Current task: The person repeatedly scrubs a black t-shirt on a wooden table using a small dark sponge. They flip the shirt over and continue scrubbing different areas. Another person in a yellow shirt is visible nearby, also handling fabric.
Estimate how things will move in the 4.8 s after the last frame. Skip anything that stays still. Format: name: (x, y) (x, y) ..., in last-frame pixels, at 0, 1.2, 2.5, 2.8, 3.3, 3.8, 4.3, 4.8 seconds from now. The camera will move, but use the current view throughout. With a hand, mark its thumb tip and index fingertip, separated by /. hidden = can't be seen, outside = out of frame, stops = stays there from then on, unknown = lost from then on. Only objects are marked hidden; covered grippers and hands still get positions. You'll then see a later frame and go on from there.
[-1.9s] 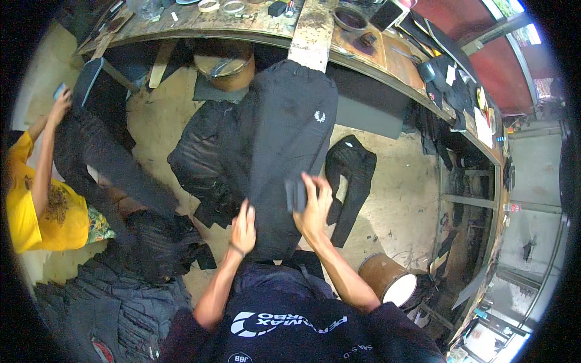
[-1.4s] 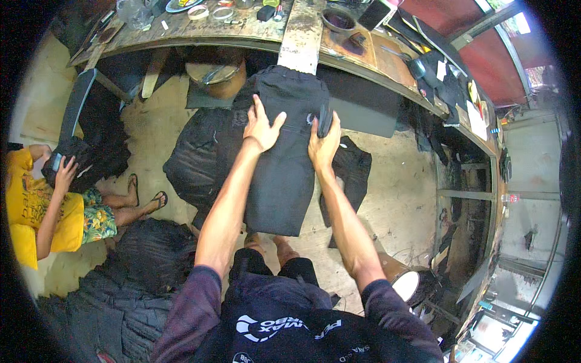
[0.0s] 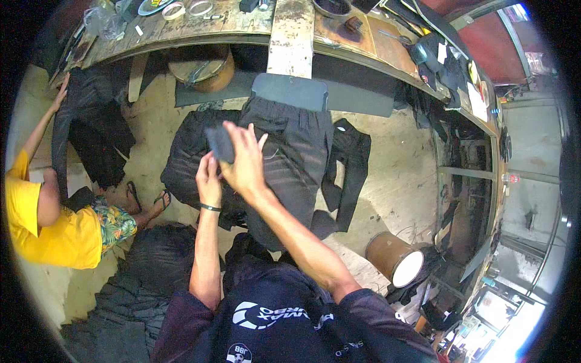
small dark sponge: (220, 144) (320, 136) (315, 93) (331, 60) (266, 126) (270, 155) (281, 213) (290, 207)
black trousers with white laurel logo: (286, 168) (279, 170) (280, 151) (286, 134) (283, 123) (286, 116) stops
left hand: (217, 163)/(220, 153) (225, 190)/(220, 180) (293, 103)/(267, 66) (305, 82)/(271, 38) (307, 70)/(264, 36) (305, 68)/(263, 38) (301, 66)/(262, 42) (296, 61)/(263, 38)
right hand: (227, 165)/(233, 128) (312, 145)/(324, 119) (315, 106)/(327, 80) (319, 68)/(333, 57) (283, 143)/(257, 123) (283, 170)/(262, 154) (284, 192)/(264, 183) (295, 194)/(269, 176)

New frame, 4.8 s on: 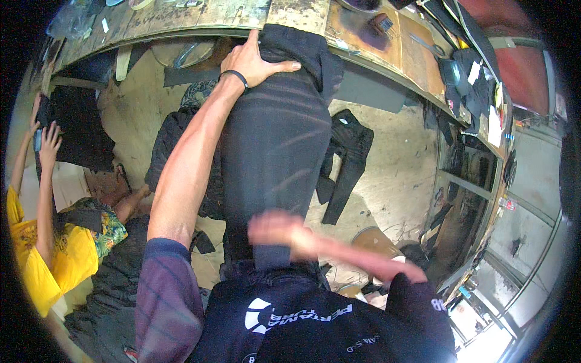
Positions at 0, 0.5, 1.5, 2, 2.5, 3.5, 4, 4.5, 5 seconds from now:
small dark sponge: (271, 254) (275, 201) (262, 147) (265, 240) (247, 225) (303, 239) (296, 265) (325, 155) (331, 201)
black trousers with white laurel logo: (277, 141) (280, 141) (267, 166) (273, 179) (265, 179) (271, 190) (269, 218) (271, 188) (265, 231)
left hand: (297, 70)/(256, 29) (293, 68)/(248, 30) (305, 79)/(313, 46) (296, 109)/(308, 77) (297, 107)/(310, 80) (291, 90)/(301, 59) (225, 169)/(230, 168) (240, 75)/(230, 60) (220, 182)/(217, 160)
right hand: (279, 237)/(251, 220) (277, 214)/(257, 191) (270, 226)/(242, 208) (271, 249)/(254, 228) (256, 227)/(231, 206) (286, 243)/(305, 230) (281, 266)/(294, 249) (307, 153)/(339, 145) (309, 197)/(338, 184)

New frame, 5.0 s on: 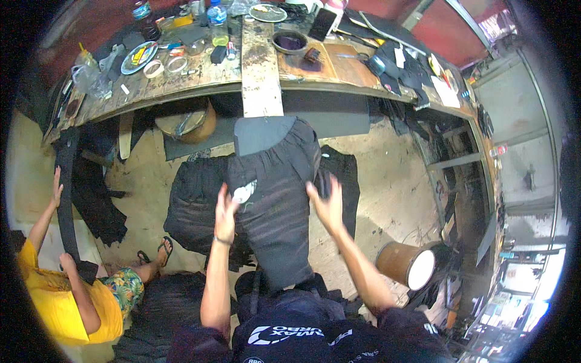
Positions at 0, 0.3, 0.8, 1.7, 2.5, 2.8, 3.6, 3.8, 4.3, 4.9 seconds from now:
small dark sponge: (324, 185) (310, 180) (389, 253) (344, 266) (325, 256) (310, 148) (305, 157) (310, 194) (305, 191) (306, 158)
black trousers with white laurel logo: (275, 204) (267, 220) (338, 237) (339, 177) stops
black trousers with outlined lettering: (195, 201) (195, 201) (195, 201) (208, 207) (270, 276) (284, 209) (270, 174) (266, 185) (265, 179) (271, 183)
left hand: (233, 194)/(228, 184) (245, 213)/(240, 204) (345, 240)/(338, 225) (221, 191)/(210, 171) (288, 286)/(277, 278) (270, 181)/(264, 171) (266, 213)/(249, 203) (264, 275)/(254, 263) (261, 224)/(242, 200) (266, 152)/(245, 129)
right hand: (305, 184)/(325, 173) (298, 183)/(311, 182) (387, 243)/(384, 241) (338, 262)/(347, 251) (313, 278)/(312, 262) (303, 156)/(316, 132) (292, 161)/(303, 149) (300, 183)/(301, 175) (294, 186)/(303, 173) (293, 158)/(304, 146)

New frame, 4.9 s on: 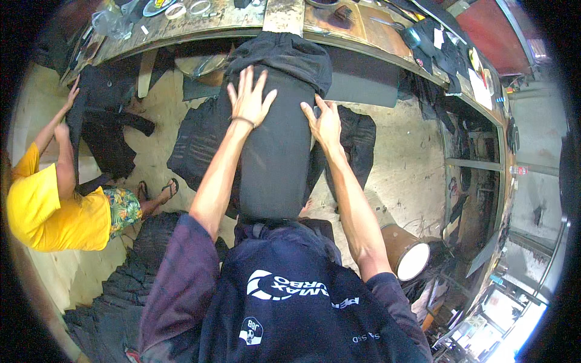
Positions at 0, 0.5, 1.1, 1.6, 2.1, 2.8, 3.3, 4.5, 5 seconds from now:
small dark sponge: (317, 113) (317, 126) (317, 130) (313, 113) (316, 91) (315, 92) (321, 96) (256, 144) (260, 161)
black trousers with outlined lettering: (277, 132) (273, 132) (273, 140) (278, 129) (277, 118) (279, 116) (277, 131) (278, 110) (280, 109)
left hand: (276, 99)/(258, 74) (224, 175)/(220, 165) (295, 91)/(280, 71) (286, 57)/(284, 33) (293, 60)/(281, 28) (312, 46)/(292, 36) (267, 213)/(265, 205) (303, 53)/(288, 45) (308, 50)/(291, 39)
right hand: (303, 109)/(317, 100) (300, 123)/(315, 112) (291, 125)/(307, 123) (297, 109)/(321, 105) (304, 86)/(318, 85) (300, 93)/(317, 76) (302, 95)/(318, 80) (270, 145)/(248, 125) (266, 157)/(248, 142)

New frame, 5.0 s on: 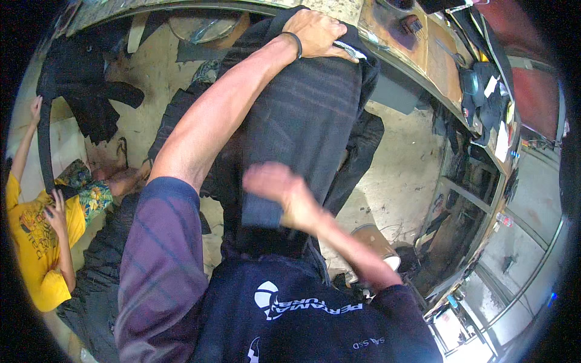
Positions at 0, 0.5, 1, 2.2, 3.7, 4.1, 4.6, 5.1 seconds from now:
small dark sponge: (261, 210) (263, 249) (261, 257) (278, 257) (265, 256) (265, 248) (329, 169) (345, 134)
black trousers with outlined lettering: (295, 132) (300, 129) (291, 132) (293, 132) (298, 132) (290, 142) (285, 159) (273, 179)
left hand: (353, 63)/(332, 35) (355, 57)/(330, 33) (337, 52)/(307, 27) (337, 46)/(304, 20) (358, 46)/(331, 22) (350, 45)/(326, 16) (260, 184)/(243, 162) (238, 254)/(239, 256)
right hand: (269, 203)/(249, 183) (266, 225)/(247, 214) (268, 237)/(250, 225) (285, 234)/(268, 219) (267, 235)/(250, 229) (265, 258)/(255, 239) (318, 171)/(345, 160) (330, 142)/(361, 124)

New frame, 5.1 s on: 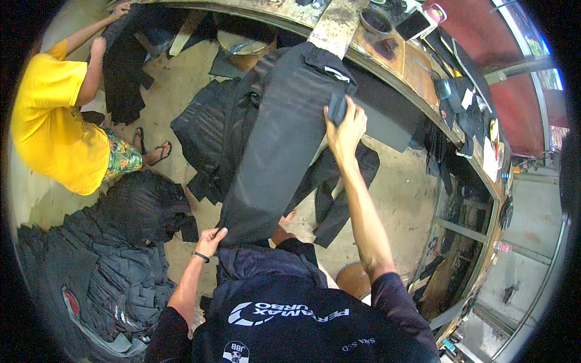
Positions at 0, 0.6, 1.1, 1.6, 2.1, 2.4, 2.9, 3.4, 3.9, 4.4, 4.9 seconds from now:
small dark sponge: (337, 108) (342, 104) (354, 100) (270, 189) (228, 81) (234, 103) (311, 121) (321, 67) (332, 96) (297, 148) (307, 157)
black trousers with outlined lettering: (277, 145) (282, 134) (289, 131) (263, 186) (289, 138) (276, 150) (280, 142) (286, 128) (292, 127) (299, 119) (301, 117)
left hand: (226, 231)/(227, 237) (249, 177)/(241, 164) (283, 88)/(263, 75) (230, 184)/(231, 189) (268, 237)/(253, 217) (207, 225)/(203, 209) (297, 138)/(263, 104) (259, 203)/(246, 179) (301, 98)/(290, 60) (325, 84)/(305, 38) (326, 78)/(296, 52)
right hand: (325, 115)/(349, 101) (336, 100)/(353, 94) (344, 88)/(352, 94) (271, 189)/(280, 159) (233, 97)/(243, 66) (232, 118)/(241, 87) (311, 131)/(329, 104) (319, 81)/(332, 56) (334, 100)/(351, 79) (300, 149)/(295, 123) (304, 153)/(293, 129)

